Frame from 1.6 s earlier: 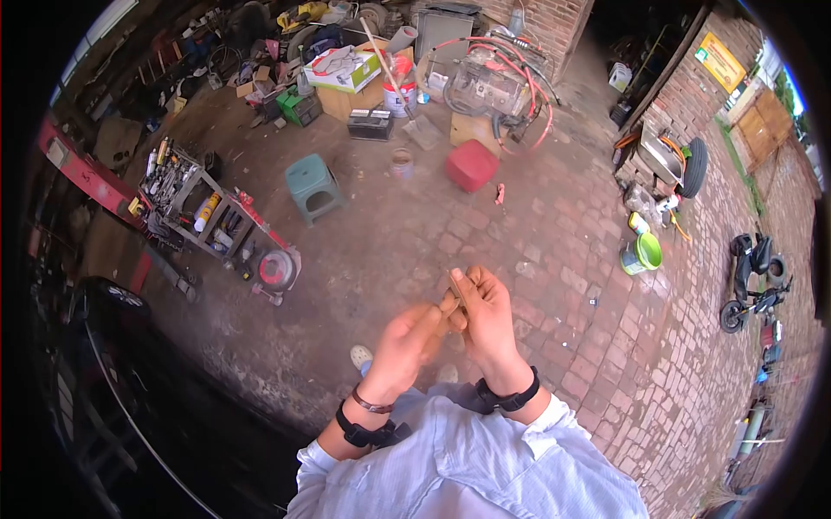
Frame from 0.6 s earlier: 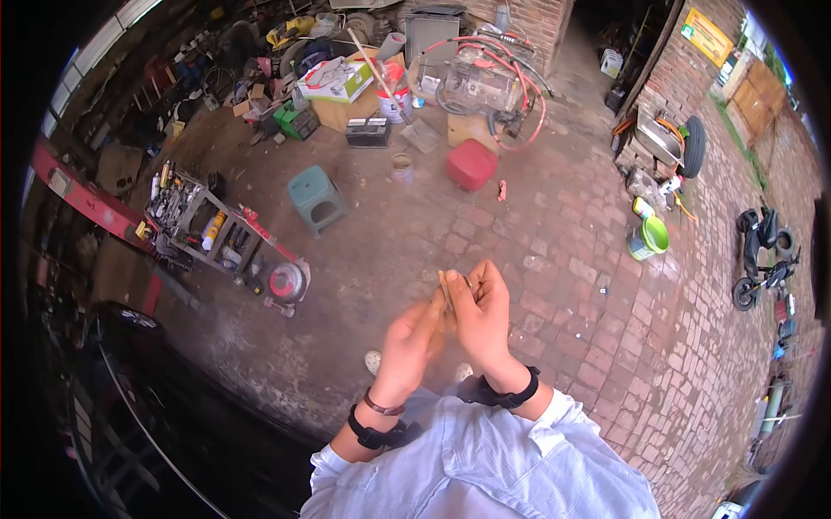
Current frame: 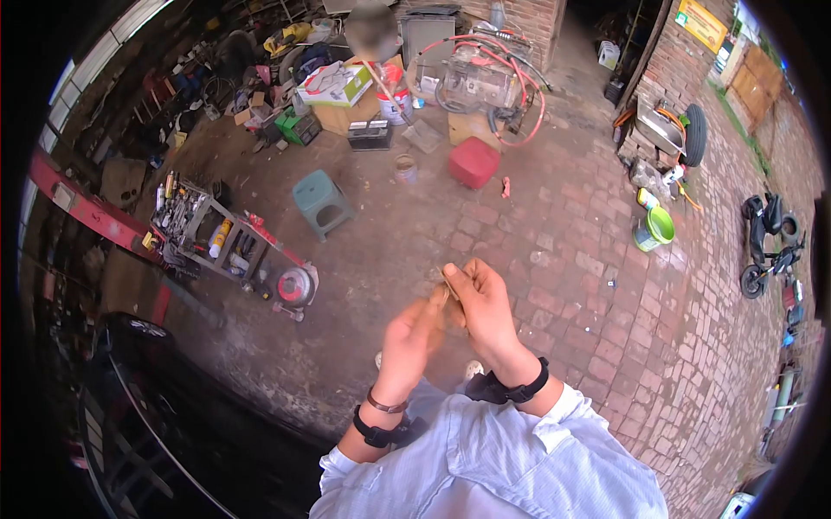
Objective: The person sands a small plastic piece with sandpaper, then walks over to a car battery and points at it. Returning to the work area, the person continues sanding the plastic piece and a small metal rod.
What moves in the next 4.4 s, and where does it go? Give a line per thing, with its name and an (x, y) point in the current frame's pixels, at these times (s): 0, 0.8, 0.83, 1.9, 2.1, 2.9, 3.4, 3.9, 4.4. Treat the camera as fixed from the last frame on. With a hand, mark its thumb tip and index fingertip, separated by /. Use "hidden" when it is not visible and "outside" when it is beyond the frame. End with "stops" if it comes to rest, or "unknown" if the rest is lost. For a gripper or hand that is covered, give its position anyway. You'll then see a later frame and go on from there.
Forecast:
folded brown sandpaper: (449, 284) (451, 285) (454, 284) (468, 270) (457, 283) (470, 270) (444, 276) (440, 275) (443, 285)
left hand: (431, 301)/(441, 320) (430, 301)/(439, 324) (430, 301)/(438, 325) (433, 289)/(442, 317) (435, 287)/(443, 315) (444, 292)/(459, 317) (436, 284)/(441, 314) (429, 279)/(433, 313) (421, 278)/(421, 316)
right hand: (452, 266)/(459, 285) (451, 272)/(466, 287) (452, 271)/(467, 287) (481, 252)/(465, 272) (472, 262)/(468, 279) (480, 252)/(488, 269) (452, 274)/(471, 283) (447, 267)/(464, 274) (445, 274)/(468, 282)

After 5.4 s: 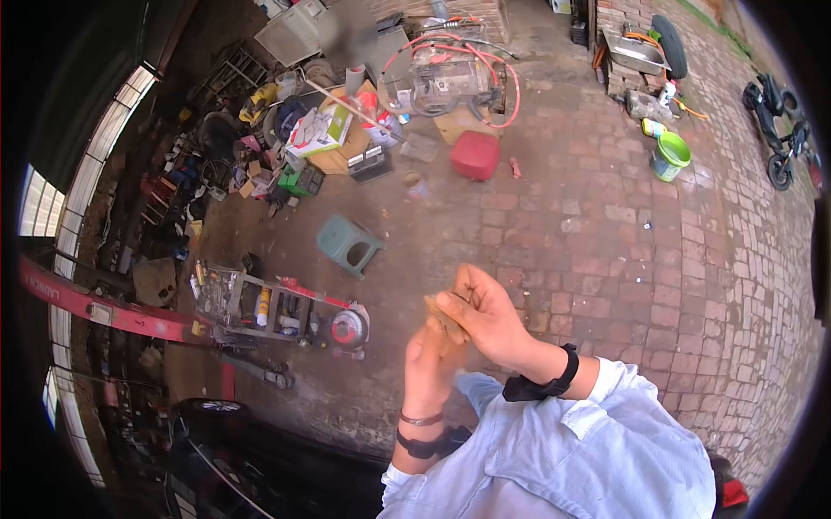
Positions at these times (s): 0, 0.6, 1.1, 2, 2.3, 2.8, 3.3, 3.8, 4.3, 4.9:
folded brown sandpaper: (440, 311) (446, 311) (448, 305) (468, 284) (481, 303) (482, 303) (472, 308) (463, 317) (461, 316) (468, 311)
small thin flat piece: hidden hidden hidden (452, 303) (443, 304) (440, 316) (433, 322) (439, 343) (438, 321) (442, 322)
left hand: (429, 317)/(456, 336) (429, 317)/(453, 338) (434, 313)/(457, 331) (454, 319)/(462, 334) (447, 321)/(456, 324) (431, 330)/(446, 331) (432, 336)/(443, 328) (437, 355)/(441, 343) (436, 336)/(446, 326) (440, 337)/(448, 325)
right hand: (445, 295)/(460, 302) (449, 289)/(462, 304) (451, 284)/(459, 300) (468, 279)/(484, 281) (471, 294)/(473, 288) (474, 307)/(473, 294) (464, 341)/(458, 297) (466, 326)/(471, 299) (459, 337)/(457, 304) (460, 317)/(460, 312)

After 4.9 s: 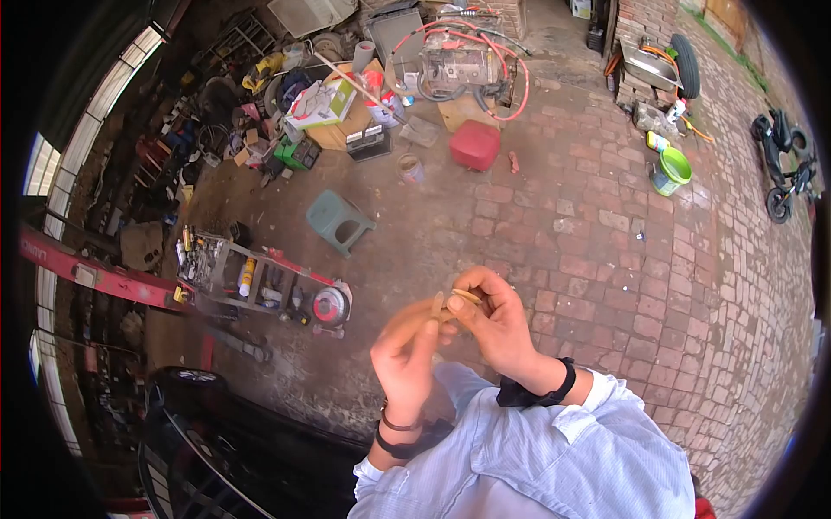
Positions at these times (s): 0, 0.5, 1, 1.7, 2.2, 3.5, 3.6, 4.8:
folded brown sandpaper: (465, 297) (458, 296) (440, 333) (452, 319) (433, 339) (440, 329) (438, 315) (448, 313)
small thin flat piece: (436, 306) (432, 309) (415, 334) (393, 336) (410, 338) (416, 327) stops
left hand: (433, 322)/(442, 310) (409, 315)/(415, 333) (392, 306)/(397, 337) (363, 302)/(385, 341) (392, 301)/(407, 334) (399, 289)/(408, 323) (410, 293)/(417, 328) (387, 283)/(404, 316)
right hand: (456, 303)/(456, 297) (453, 302)/(450, 290) (433, 346)/(436, 335) (442, 334)/(455, 323) (423, 347)/(443, 338) (426, 336)/(448, 327) (423, 329)/(446, 319) (438, 320)/(453, 314)

